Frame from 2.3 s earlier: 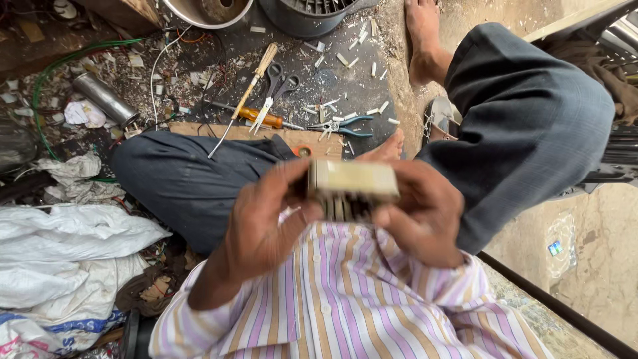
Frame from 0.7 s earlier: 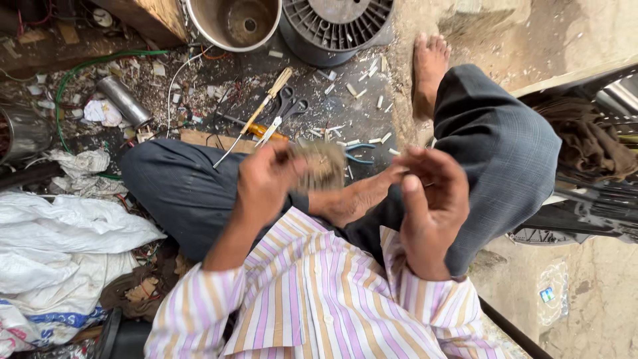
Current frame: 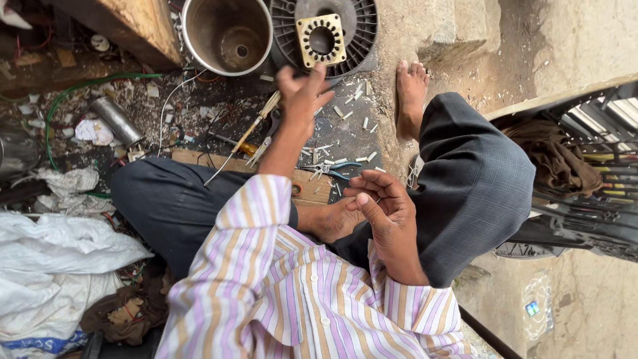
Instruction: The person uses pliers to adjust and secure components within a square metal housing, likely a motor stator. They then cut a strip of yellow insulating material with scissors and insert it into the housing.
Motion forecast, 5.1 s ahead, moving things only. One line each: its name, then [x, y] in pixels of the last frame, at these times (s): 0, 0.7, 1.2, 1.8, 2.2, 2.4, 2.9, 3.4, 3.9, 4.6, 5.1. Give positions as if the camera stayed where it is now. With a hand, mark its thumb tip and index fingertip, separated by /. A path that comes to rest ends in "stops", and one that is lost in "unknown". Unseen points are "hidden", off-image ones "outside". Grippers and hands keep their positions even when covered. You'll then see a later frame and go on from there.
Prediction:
square metal motor stator: [321, 41] [321, 41] [321, 41] [321, 41] [321, 41] [321, 41] [321, 41] [321, 41] [321, 41] [340, 103] [354, 105]
large black ribbed spool: [331, 42] [328, 116] [333, 132] stops
orange-handled scissors: [296, 189] [296, 189] [296, 189] [296, 189] [308, 185] [293, 163] [294, 154] [268, 133] [262, 129] stops
amber-handled screwdriver: [245, 148] [245, 148] [273, 163] [231, 133] [216, 136] stops
black-handled scissors: [267, 140] hidden hidden [252, 113] [244, 116] stops
long thin wooden-handled tool: [260, 118] [267, 112] [271, 109] [231, 105] [234, 111] stops
left hand: [316, 65]/[290, 67] [288, 102]/[290, 82] [263, 148]/[268, 138] [217, 132]/[218, 121] [300, 181]/[306, 179] [279, 152]/[274, 143] [288, 146]/[281, 138] [266, 148]/[240, 138] [286, 140]/[254, 109] [352, 139]/[327, 71] [344, 143]/[330, 117]
right hand: [359, 198]/[364, 176] [362, 201]/[368, 179] [400, 222]/[410, 193] [442, 171]/[454, 150] [415, 166]/[422, 153] [406, 163]/[419, 159] [393, 169]/[401, 153] [392, 175]/[400, 155] [420, 173]/[424, 141] [401, 170]/[397, 117] [407, 170]/[402, 128]

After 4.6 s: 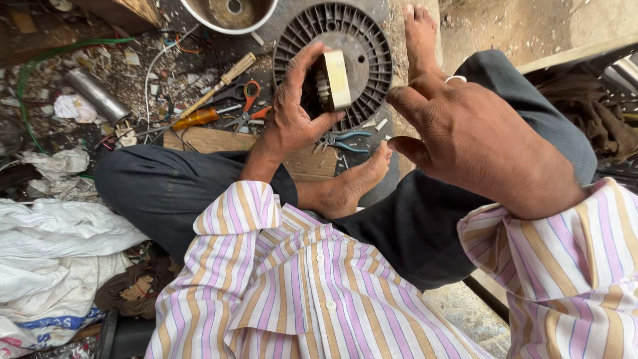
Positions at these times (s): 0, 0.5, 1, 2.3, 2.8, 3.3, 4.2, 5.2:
square metal motor stator: [334, 80] [349, 81] [363, 84] [341, 73] [345, 86] stops
orange-handled scissors: [248, 110] [248, 110] [248, 110] [248, 110] hidden hidden [259, 81] [248, 132]
yellow printed insulation sheet: hidden hidden hidden hidden [48, 236] [221, 192] [171, 175] [162, 186]
left hand: [347, 118]/[316, 45] [340, 123]/[324, 95] [201, 173]/[193, 166] outside [60, 278]/[1, 268] [214, 236]/[208, 215] [143, 187]/[95, 184] [182, 222]/[161, 201]
right hand: [396, 150]/[392, 94] [403, 150]/[398, 105] [367, 148]/[360, 97] [335, 117]/[329, 44] [287, 222]/[271, 135] [266, 192]/[271, 193] [263, 111]/[250, 100] [244, 141]/[238, 117]

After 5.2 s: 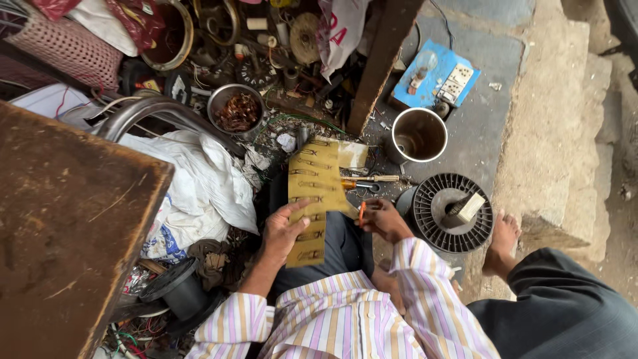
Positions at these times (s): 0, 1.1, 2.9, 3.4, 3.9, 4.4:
orange-handled scissors: [362, 211] [352, 247] [356, 258] [355, 257] [356, 249] [346, 259]
yellow printed insulation sheet: [313, 194] [319, 178] [327, 190] stops
left hand: [308, 220]/[307, 200] [327, 226]/[322, 198] [353, 10]/outside [349, 76]/[351, 67] [311, 224]/[305, 204] [314, 242]/[318, 229]
right hand: [361, 213]/[362, 200] [350, 264]/[352, 234] [351, 273]/[351, 245] [351, 270]/[352, 241] [352, 261]/[352, 234] [349, 274]/[344, 245]

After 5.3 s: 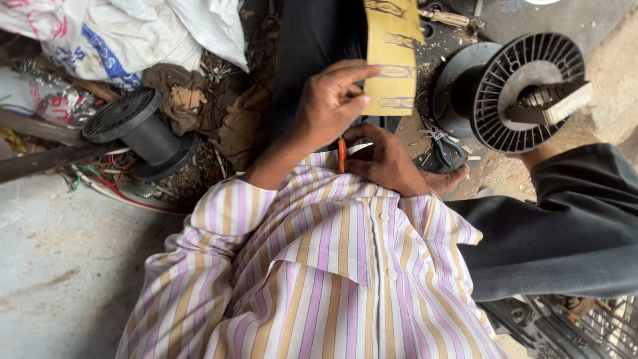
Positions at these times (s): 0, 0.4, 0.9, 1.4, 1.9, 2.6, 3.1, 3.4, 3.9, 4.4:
orange-handled scissors: [341, 153] [369, 140] [403, 121] [396, 121] [409, 122] [429, 129] [392, 140] [328, 155] [297, 129] [298, 127]
yellow printed insulation sheet: [393, 48] [377, 49] [319, 41] [304, 19] outside [302, 0] outside outside outside [350, 1]
left hand: [365, 96]/[377, 72] [343, 87]/[356, 60] [286, 74]/[262, 46] [267, 68]/[259, 50] [221, 50]/[207, 36] [171, 40]/[170, 7] [176, 22]/outside [236, 31]/outside [259, 49]/outside [262, 49]/outside
right hand: [347, 165]/[347, 138] [359, 159]/[358, 125] [376, 140]/[382, 109] [371, 142]/[378, 107] [376, 145]/[382, 105] [382, 150]/[386, 110] [370, 160]/[364, 116] [331, 180]/[311, 126] [309, 155]/[288, 101] [311, 154]/[290, 101]

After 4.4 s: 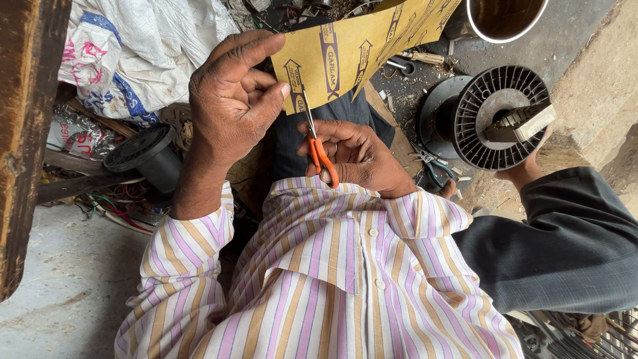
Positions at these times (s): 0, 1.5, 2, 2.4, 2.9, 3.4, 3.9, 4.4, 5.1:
orange-handled scissors: [318, 150] [335, 153] [334, 152] [342, 145] [340, 154] [433, 164] stops
yellow printed insulation sheet: [359, 46] [393, 51] [397, 50] [413, 37] [438, 20] [455, 88] stops
small yellow insulation strip: hidden hidden hidden hidden [308, 111] [393, 152] [449, 172] [442, 184] [444, 194]
left hand: [282, 85]/[278, 40] [298, 112]/[297, 69] [302, 122]/[304, 78] [301, 128]/[301, 81] [303, 107]/[298, 71] [396, 131]/[397, 122] [450, 172]/[458, 152] [447, 174]/[452, 167] [452, 174]/[455, 166]
right hand: [323, 176]/[305, 129] [326, 167]/[314, 121] [325, 167]/[315, 117] [324, 167]/[316, 115] [328, 160]/[321, 135] [397, 173]/[399, 157] [453, 182]/[466, 164] [448, 183]/[448, 174] [458, 181]/[457, 174]

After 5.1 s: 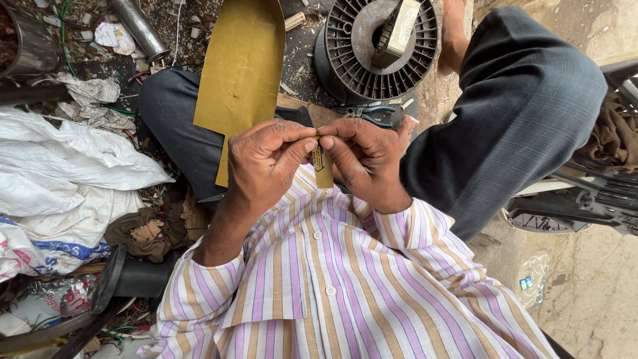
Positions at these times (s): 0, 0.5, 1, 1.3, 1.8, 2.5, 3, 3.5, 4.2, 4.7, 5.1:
square metal motor stator: [398, 30] [398, 30] [398, 30] [398, 30] [398, 30] [398, 30] [398, 30] [398, 30] [398, 30] [382, 95] [375, 132]
small yellow insulation strip: [322, 162] [323, 164] [313, 150] [314, 153] [310, 155] [309, 135] [320, 143] [320, 138] [321, 131] [331, 119] [342, 133]
left hand: [313, 140]/[309, 132] [315, 140]/[308, 137] [314, 135]/[307, 130] [317, 136]/[309, 133] [303, 134]/[309, 134] [316, 141]/[326, 133] [320, 161]/[321, 153] [317, 166]/[315, 160] [314, 134]/[314, 122] [325, 126]/[323, 114] [337, 136]/[335, 128]
right hand: [326, 140]/[322, 133] [325, 139]/[324, 137] [324, 136]/[324, 130] [322, 137]/[322, 136] [327, 138]/[323, 135] [331, 130]/[324, 125] [320, 148]/[322, 143] [328, 169]/[328, 162] [369, 94]/[425, 23] [362, 137]/[395, 62] [363, 181]/[391, 99]

